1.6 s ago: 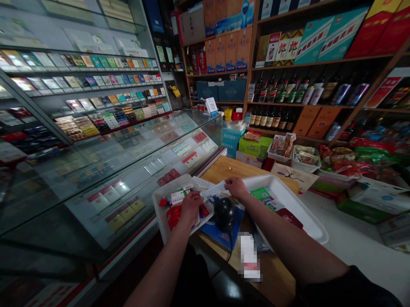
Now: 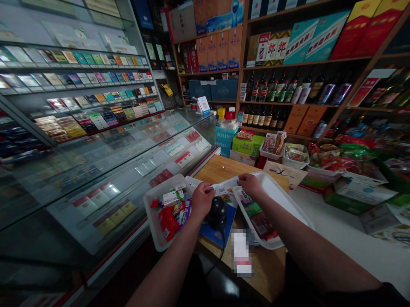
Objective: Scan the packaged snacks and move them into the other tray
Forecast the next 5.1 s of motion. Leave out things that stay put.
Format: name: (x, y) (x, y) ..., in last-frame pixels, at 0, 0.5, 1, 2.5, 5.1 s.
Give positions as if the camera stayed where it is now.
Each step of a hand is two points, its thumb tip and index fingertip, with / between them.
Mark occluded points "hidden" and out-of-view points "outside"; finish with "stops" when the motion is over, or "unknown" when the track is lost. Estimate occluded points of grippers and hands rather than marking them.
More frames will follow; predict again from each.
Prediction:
green and white snack stick packet: (225, 184) (252, 196) (263, 205) (258, 206) (258, 206)
purple snack stick packet: (186, 212) (186, 212) (186, 212) (182, 218) (200, 198)
left hand: (215, 191)/(212, 185) (247, 204)/(242, 197) (257, 214)/(253, 209) (182, 233)/(179, 230) (188, 202)/(187, 203)
right hand: (240, 183)/(237, 181) (264, 191)/(260, 189) (274, 198)/(271, 196) (180, 211)/(181, 208) (217, 191)/(214, 191)

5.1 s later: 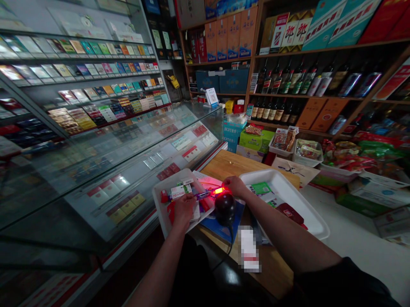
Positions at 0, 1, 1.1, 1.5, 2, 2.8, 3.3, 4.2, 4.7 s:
purple snack stick packet: (209, 194) (211, 194) (211, 194) (216, 189) (236, 189) (291, 231) (293, 237) stops
left hand: (197, 197)/(196, 198) (200, 196)/(199, 197) (200, 196)/(199, 197) (202, 192)/(202, 193) (224, 192)/(223, 193) (274, 233)/(277, 235) (277, 240)/(282, 244) (190, 240)/(191, 238) (168, 243)/(169, 240)
right hand: (226, 187)/(223, 187) (227, 187)/(225, 188) (228, 188)/(225, 188) (230, 184)/(228, 185) (253, 184)/(251, 185) (314, 225)/(308, 224) (316, 231)/(312, 231) (233, 234)/(230, 232) (182, 222)/(183, 222)

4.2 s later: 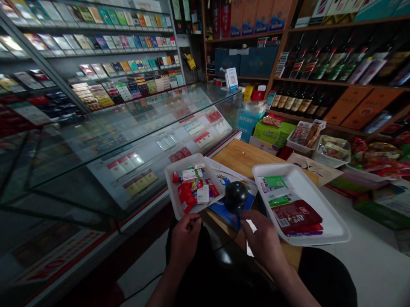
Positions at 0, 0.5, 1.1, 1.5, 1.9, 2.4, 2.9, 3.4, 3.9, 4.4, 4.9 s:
bright red snack pouch: (187, 196) (187, 196) (184, 196) (186, 193) (192, 182) (215, 167) (227, 168) (227, 166) (228, 165) (241, 158) (270, 173)
left hand: (200, 219)/(200, 218) (179, 220)/(179, 217) (178, 211)/(177, 207) (177, 196)/(180, 200) (190, 184)/(191, 185) (215, 173)/(216, 174) (225, 173)/(225, 175) (224, 172)/(224, 173) (225, 170)/(225, 172) (238, 166)/(239, 169) (275, 181)/(273, 178)
right hand: (244, 221)/(241, 219) (192, 202)/(193, 202) (192, 197)/(191, 196) (192, 194)/(191, 193) (207, 184)/(202, 181) (229, 171)/(226, 170) (242, 171)/(238, 170) (243, 170)/(240, 169) (244, 169)/(241, 168) (257, 165)/(255, 163) (287, 181)/(284, 178)

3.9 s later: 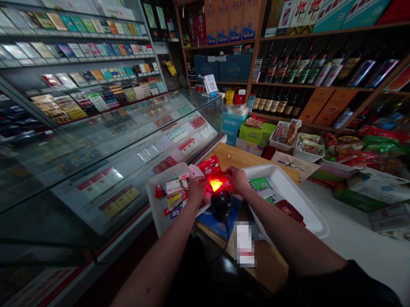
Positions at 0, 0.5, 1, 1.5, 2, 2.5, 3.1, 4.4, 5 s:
bright red snack pouch: (213, 172) (224, 165) (253, 178) (262, 193) (258, 191) stops
thin red snack stick packet: (198, 197) (198, 197) (198, 197) (198, 197) (198, 197) (198, 197) hidden (187, 191) (210, 182)
left hand: (209, 179)/(210, 180) (221, 174)/(223, 177) (257, 187)/(255, 184) (270, 202)/(264, 193) (233, 216)/(228, 206) (176, 212)/(173, 207) (170, 209)/(169, 205) (173, 201)/(171, 199) (198, 189)/(194, 185)
right hand: (228, 176)/(226, 175) (240, 171)/(238, 170) (269, 184)/(267, 181) (282, 194)/(278, 193) (249, 204)/(246, 204) (195, 206)/(192, 208) (183, 202)/(179, 201) (201, 182)/(198, 181) (226, 175)/(223, 172)

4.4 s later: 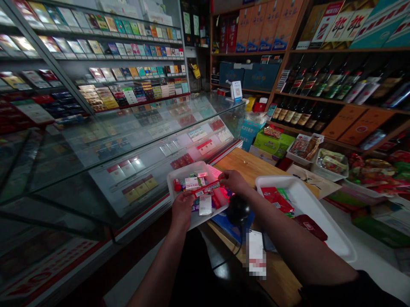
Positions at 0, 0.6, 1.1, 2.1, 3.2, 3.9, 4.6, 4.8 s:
thin red snack stick packet: (206, 188) (228, 183) (239, 187) (274, 190) (289, 215) stops
left hand: (195, 195)/(192, 193) (219, 188)/(215, 183) (226, 189)/(225, 183) (265, 192)/(266, 189) (283, 222)/(283, 218) (222, 205)/(221, 205) (198, 207)/(201, 207) (199, 208)/(201, 209)
right hand: (223, 182)/(219, 181) (246, 179)/(243, 175) (259, 184)/(254, 180) (296, 192)/(290, 188) (311, 207)/(306, 203) (261, 198)/(256, 194) (211, 207)/(207, 201) (210, 210)/(208, 206)

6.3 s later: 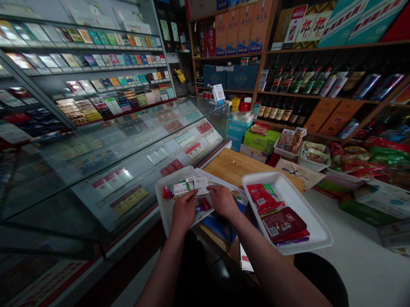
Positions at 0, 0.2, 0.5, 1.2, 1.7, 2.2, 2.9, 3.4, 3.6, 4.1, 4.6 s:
small white snack packet: (201, 185) (206, 184) (212, 182) (220, 183) (220, 183) (220, 182) (217, 182) (226, 177) (236, 179) (263, 190) (270, 211)
left hand: (196, 196)/(198, 190) (201, 194)/(204, 188) (207, 192)/(211, 187) (215, 191)/(219, 186) (216, 191)/(219, 187) (216, 190)/(220, 186) (214, 190)/(218, 186) (226, 188)/(228, 183) (236, 190)/(240, 185) (268, 206)/(273, 204) (275, 227)/(278, 225)
right hand: (212, 190)/(206, 188) (218, 188)/(212, 185) (224, 187)/(217, 184) (230, 187)/(224, 185) (230, 188)/(224, 185) (230, 188)/(225, 184) (228, 187)/(222, 183) (237, 184)/(231, 179) (248, 187)/(241, 181) (276, 200)/(268, 193) (282, 218)/(276, 210)

